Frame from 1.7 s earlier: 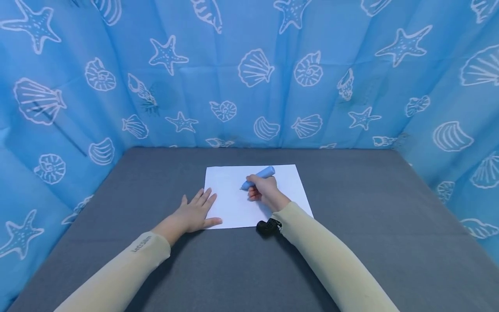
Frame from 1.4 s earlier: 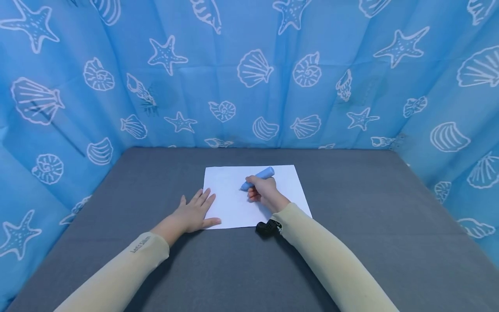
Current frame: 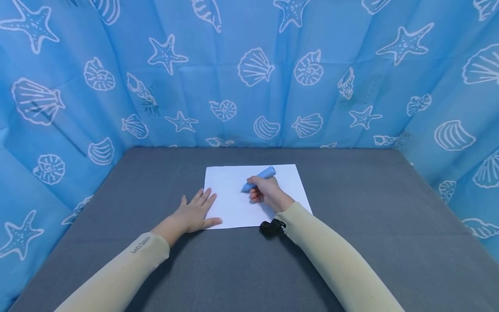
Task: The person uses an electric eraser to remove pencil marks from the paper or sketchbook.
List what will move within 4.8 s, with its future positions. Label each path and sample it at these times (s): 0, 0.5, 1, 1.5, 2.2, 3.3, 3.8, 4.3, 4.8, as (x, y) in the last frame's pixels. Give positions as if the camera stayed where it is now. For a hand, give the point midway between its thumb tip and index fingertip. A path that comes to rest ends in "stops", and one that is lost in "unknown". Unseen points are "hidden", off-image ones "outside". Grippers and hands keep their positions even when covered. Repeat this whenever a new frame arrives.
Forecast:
blue electric eraser: (259, 179) (259, 178) (259, 178) (255, 180) (260, 179) (328, 186) (329, 195) (328, 200) hidden
right hand: (253, 183) (255, 183) (256, 184) (254, 185) (257, 185) (329, 183) (335, 195) (330, 208) unknown

